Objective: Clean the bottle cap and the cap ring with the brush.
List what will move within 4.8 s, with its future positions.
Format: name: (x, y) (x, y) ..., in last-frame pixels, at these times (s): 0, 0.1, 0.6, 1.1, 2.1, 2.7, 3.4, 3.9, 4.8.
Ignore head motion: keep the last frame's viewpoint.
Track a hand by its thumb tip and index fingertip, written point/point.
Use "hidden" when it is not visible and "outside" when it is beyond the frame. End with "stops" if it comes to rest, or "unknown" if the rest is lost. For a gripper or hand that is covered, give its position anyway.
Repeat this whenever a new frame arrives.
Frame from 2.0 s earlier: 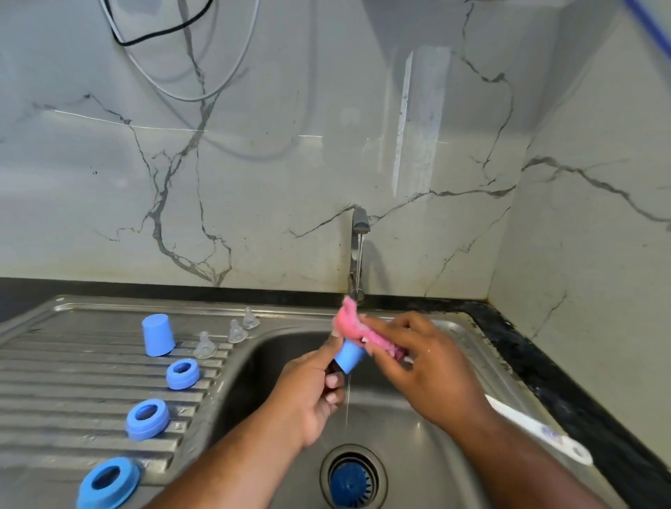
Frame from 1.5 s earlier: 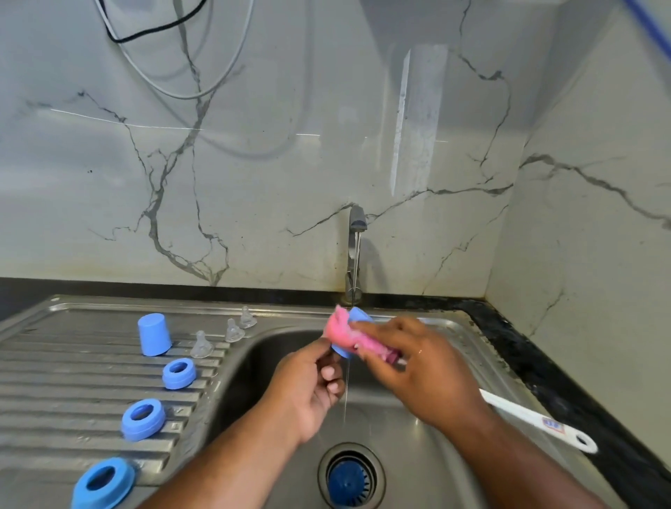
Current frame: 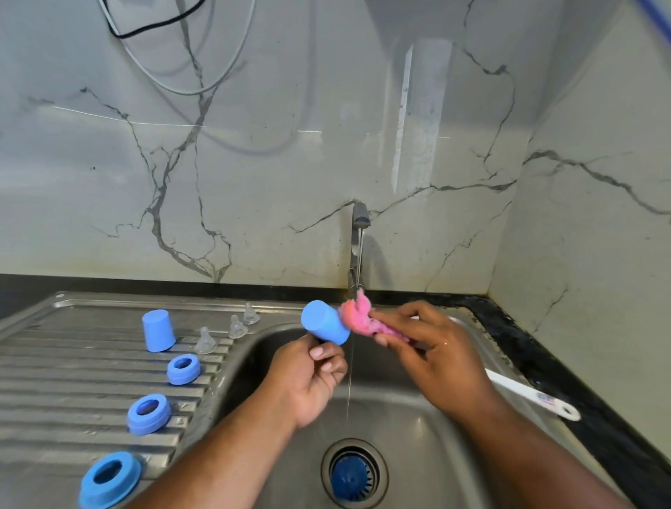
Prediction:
pink sponge brush with white handle: (364, 320) (349, 325) (359, 325) (352, 325) (370, 347) (375, 352) (379, 352) (375, 360) (393, 360)
light blue bottle cap: (325, 322) (326, 326) (329, 329) (342, 342) (334, 344) (350, 364) (354, 362) (349, 369) (365, 364)
left hand: (328, 339)/(339, 324) (334, 342)/(343, 332) (337, 341)/(349, 329) (327, 333)/(348, 337) (366, 362)/(353, 332) (363, 338)/(354, 359) (364, 334)/(359, 362) (355, 337)/(355, 391) (373, 387)/(366, 352)
right hand: (381, 337)/(372, 310) (370, 342)/(361, 313) (373, 340)/(362, 315) (373, 343)/(357, 316) (389, 358)/(370, 330) (374, 360)/(361, 342) (373, 358)/(371, 349) (370, 363)/(358, 347) (384, 353)/(381, 356)

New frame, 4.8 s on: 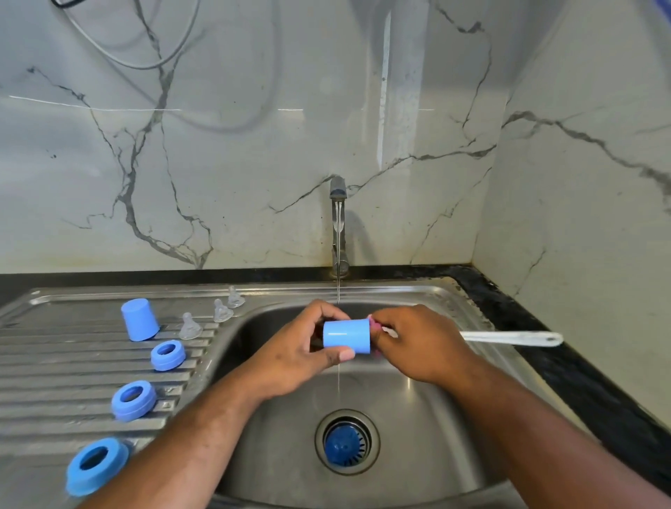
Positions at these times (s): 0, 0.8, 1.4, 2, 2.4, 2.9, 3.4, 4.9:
pink sponge brush with white handle: (375, 330) (358, 329) (358, 313) (362, 321) (374, 328) (393, 327) (385, 325) (383, 332)
light blue bottle cap: (347, 336) (331, 337) (328, 322) (336, 324) (345, 327) (316, 317) (337, 311) (343, 311)
left hand: (355, 357)/(348, 324) (329, 306)/(344, 352) (329, 306)/(338, 333) (331, 301)/(340, 327) (353, 342)/(351, 316) (323, 324)/(313, 313) (350, 330)/(340, 306) (350, 310)/(346, 315)
right hand: (366, 324)/(365, 327) (352, 339)/(345, 319) (360, 327)/(354, 306) (360, 323)/(358, 314) (367, 327)/(372, 345) (408, 336)/(408, 318) (399, 333)/(406, 319) (393, 340)/(402, 332)

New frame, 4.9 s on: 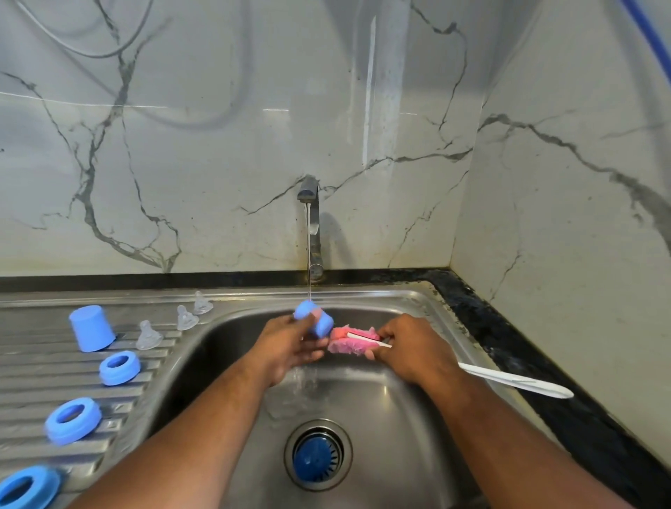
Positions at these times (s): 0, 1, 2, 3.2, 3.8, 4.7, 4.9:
pink sponge brush with white handle: (354, 340) (358, 341) (356, 342) (297, 352) (329, 337) (342, 332) (344, 323)
light blue bottle cap: (313, 318) (308, 310) (312, 319) (52, 355) (57, 364) stops
dark blue translucent bottle cap: (313, 459) (313, 459) (313, 459) (313, 459) (313, 459) (309, 364) (301, 338)
left hand: (321, 317)/(318, 322) (313, 307)/(306, 296) (320, 326)/(307, 295) (56, 362)/(37, 333) (275, 355)/(273, 329) (322, 380)/(296, 346) (316, 353)/(296, 326)
right hand: (365, 348)/(375, 339) (369, 351)/(380, 342) (368, 351)/(379, 343) (316, 359)/(324, 348) (340, 343)/(351, 319) (352, 336)/(362, 319) (358, 329)/(366, 314)

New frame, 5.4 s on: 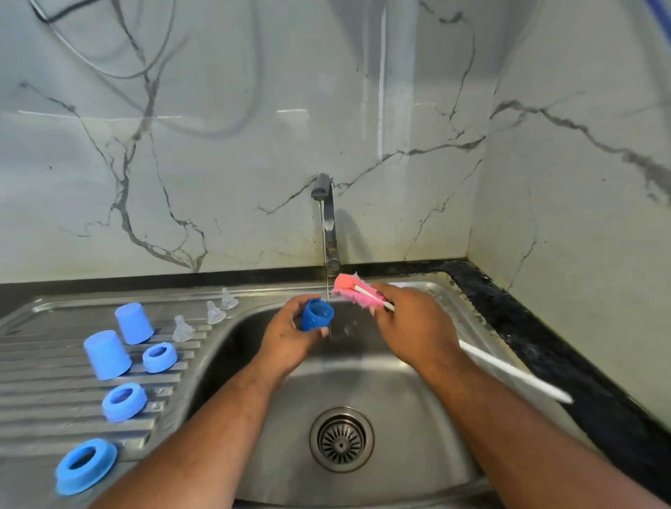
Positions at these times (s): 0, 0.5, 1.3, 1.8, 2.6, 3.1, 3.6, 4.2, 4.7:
pink sponge brush with white handle: (358, 292) (337, 323) (337, 325) (353, 329) (337, 329) (311, 301) (300, 303) (294, 311) (304, 303)
dark blue translucent bottle cap: (317, 314) (317, 332) (322, 332) (325, 334) (311, 335) (296, 328) (293, 334) (289, 331) (295, 323)
left hand: (327, 329)/(320, 298) (308, 327)/(328, 321) (318, 315)/(323, 314) (335, 357)/(329, 320) (323, 322)/(333, 324) (274, 294)/(314, 320) (287, 290)/(314, 323) (284, 289)/(313, 317) (287, 294)/(323, 310)
right hand: (375, 300)/(371, 284) (358, 329)/(333, 306) (332, 330)/(331, 312) (342, 328)/(351, 343) (331, 333)/(328, 319) (328, 316)/(320, 284) (318, 326)/(308, 291) (315, 333)/(303, 295) (323, 324)/(315, 290)

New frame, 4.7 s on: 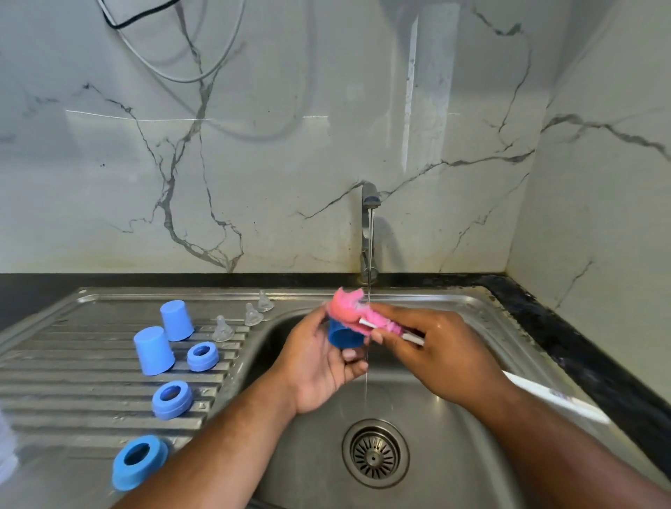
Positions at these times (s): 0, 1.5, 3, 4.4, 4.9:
pink sponge brush with white handle: (358, 313) (364, 311) (370, 313) (353, 324) (343, 322)
dark blue translucent bottle cap: (345, 333) (360, 340) (348, 338) (344, 350) (348, 350)
left hand: (338, 303)/(373, 321) (355, 338)/(371, 328) (346, 344)/(355, 326) (342, 346)/(345, 328) (351, 346)/(351, 328)

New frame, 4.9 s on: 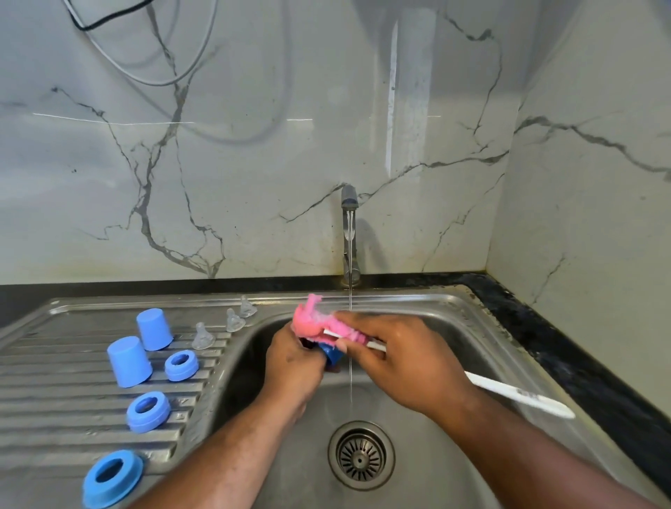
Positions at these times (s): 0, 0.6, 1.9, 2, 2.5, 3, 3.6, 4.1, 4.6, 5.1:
pink sponge brush with white handle: (322, 325) (345, 309) (348, 324) (348, 333) (359, 349) (377, 338) (381, 351) (370, 347) (365, 347) (366, 351)
dark blue translucent bottle cap: (329, 353) (334, 342) (318, 343) (317, 343) (337, 359) (350, 340) (355, 354) (349, 361) (341, 354) (342, 359)
left hand: (333, 349)/(332, 331) (337, 346)/(335, 336) (318, 342)/(325, 332) (312, 329)/(324, 333) (340, 322)/(352, 356) (367, 349)/(356, 322) (363, 369)/(364, 347) (360, 337)/(356, 357) (338, 319)/(354, 368) (340, 321)/(353, 362)
right hand: (343, 339)/(339, 303) (355, 326)/(351, 294) (363, 331)/(355, 308) (362, 341)/(353, 317) (360, 354)/(350, 303) (372, 339)/(371, 337) (371, 352)/(379, 367) (363, 351)/(364, 351) (361, 348)/(354, 329) (362, 353)/(356, 333)

